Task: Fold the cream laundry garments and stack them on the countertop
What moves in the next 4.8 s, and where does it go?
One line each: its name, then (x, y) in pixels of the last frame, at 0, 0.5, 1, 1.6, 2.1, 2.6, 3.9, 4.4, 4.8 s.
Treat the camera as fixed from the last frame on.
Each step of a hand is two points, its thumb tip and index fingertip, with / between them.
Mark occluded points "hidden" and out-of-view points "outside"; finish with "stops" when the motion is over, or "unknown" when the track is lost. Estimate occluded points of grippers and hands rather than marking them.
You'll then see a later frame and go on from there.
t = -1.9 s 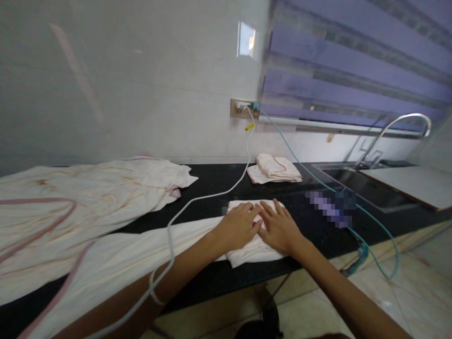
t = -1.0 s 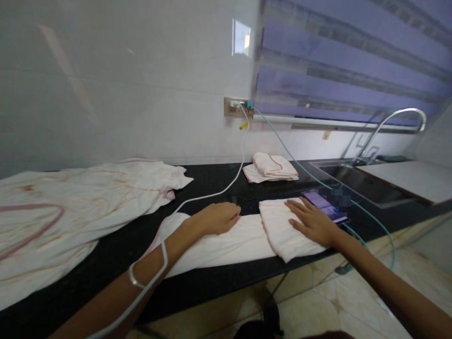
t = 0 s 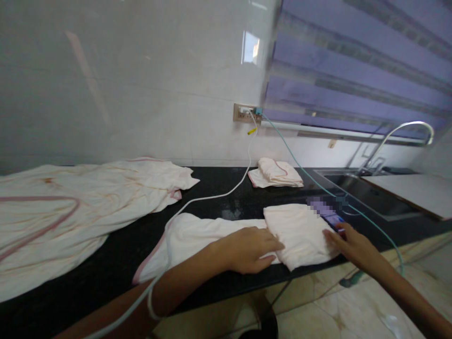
cream garment with pink trim: (275, 235) (282, 234) (285, 229) (245, 217) (256, 216) (241, 220) (241, 213) (242, 209) (242, 206)
left hand: (274, 262)/(284, 255) (272, 261)/(286, 251) (267, 254)/(279, 240) unknown
right hand: (326, 231)/(331, 228) (317, 221)/(322, 224) unknown

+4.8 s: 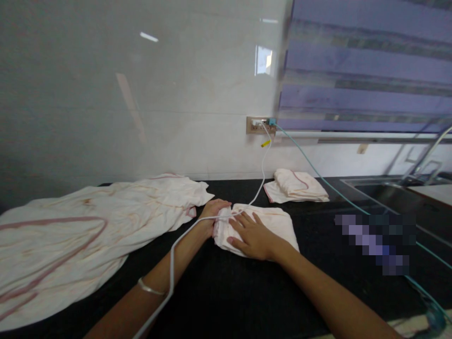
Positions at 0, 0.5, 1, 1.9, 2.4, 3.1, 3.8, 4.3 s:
cream garment with pink trim: (258, 229) (261, 236) (260, 238) (258, 237) (261, 239) (267, 240) (261, 240) (268, 228)
right hand: (230, 242)/(228, 221) (255, 205)/(250, 208) (245, 213)/(245, 221) (246, 221)/(247, 219) (247, 223)/(249, 224) (247, 228)/(238, 223) (246, 227)/(242, 223) (230, 255)/(234, 228)

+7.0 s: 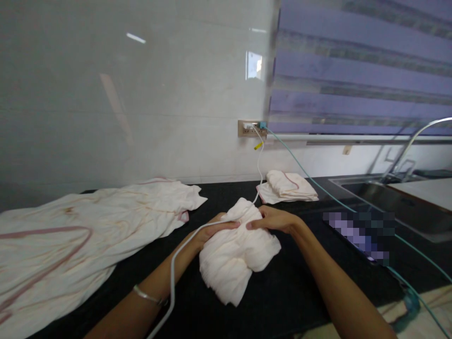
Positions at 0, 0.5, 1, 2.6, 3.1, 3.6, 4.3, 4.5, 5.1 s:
cream garment with pink trim: (239, 250) (241, 239) (250, 211) (279, 186) (286, 178) (285, 179) (283, 182) (286, 179) (287, 180)
right hand: (247, 229)/(252, 233) (249, 210)/(248, 209) (266, 192)/(265, 195) (297, 168)/(294, 175) (299, 165)/(302, 171) (286, 167)/(284, 168) (274, 178)/(280, 169) (280, 177)/(283, 174) (275, 178)/(277, 172)

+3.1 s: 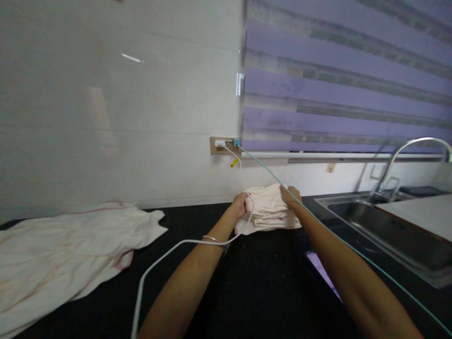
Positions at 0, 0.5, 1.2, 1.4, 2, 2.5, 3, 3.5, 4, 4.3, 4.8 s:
right hand: (281, 187)/(285, 193) (265, 190)/(264, 190) (253, 202)/(260, 190) (260, 200)/(264, 196) (254, 201)/(258, 194) (261, 198)/(263, 198) (257, 199)/(260, 198) (259, 199)/(262, 198) (255, 191)/(254, 191) (234, 216)/(232, 212) (228, 237)/(229, 236)

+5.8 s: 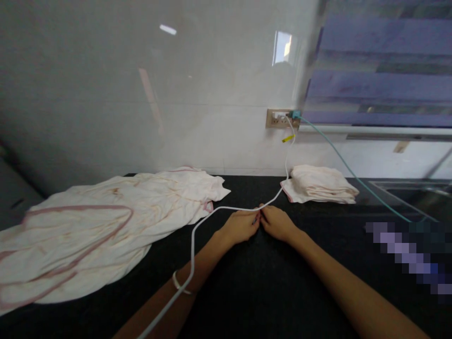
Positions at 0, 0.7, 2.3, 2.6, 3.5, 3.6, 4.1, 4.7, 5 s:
stained cream garment with pink trim: (131, 215) (131, 215) (131, 215) (131, 215) (132, 213) (132, 214) (134, 214) (139, 213) (150, 214)
right hand: (261, 216)/(258, 215) (262, 216)/(259, 214) (261, 215)/(260, 216) (260, 215)/(260, 216) (260, 215)/(259, 215) (260, 215)/(260, 215) (247, 222)/(244, 200) (258, 211)/(251, 207) (269, 204)/(261, 200)

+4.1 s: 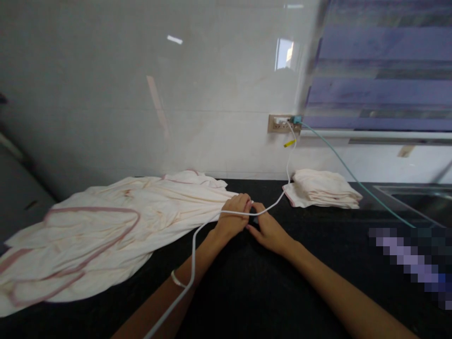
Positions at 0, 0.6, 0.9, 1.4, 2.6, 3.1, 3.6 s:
stained cream garment with pink trim: (140, 218) (144, 217) (154, 218) (183, 217) (215, 209) (214, 210) (238, 210)
left hand: (249, 202)/(250, 205) (258, 214)/(257, 214) (254, 214)/(260, 203) (241, 212)/(240, 206) (262, 230)/(252, 215) (242, 201)/(241, 204) (286, 246)/(289, 247)
right hand: (248, 227)/(245, 205) (260, 216)/(252, 212) (270, 209)/(262, 204) (286, 200)/(283, 192) (303, 197)/(301, 189) (250, 232)/(251, 218) (270, 206)/(271, 206)

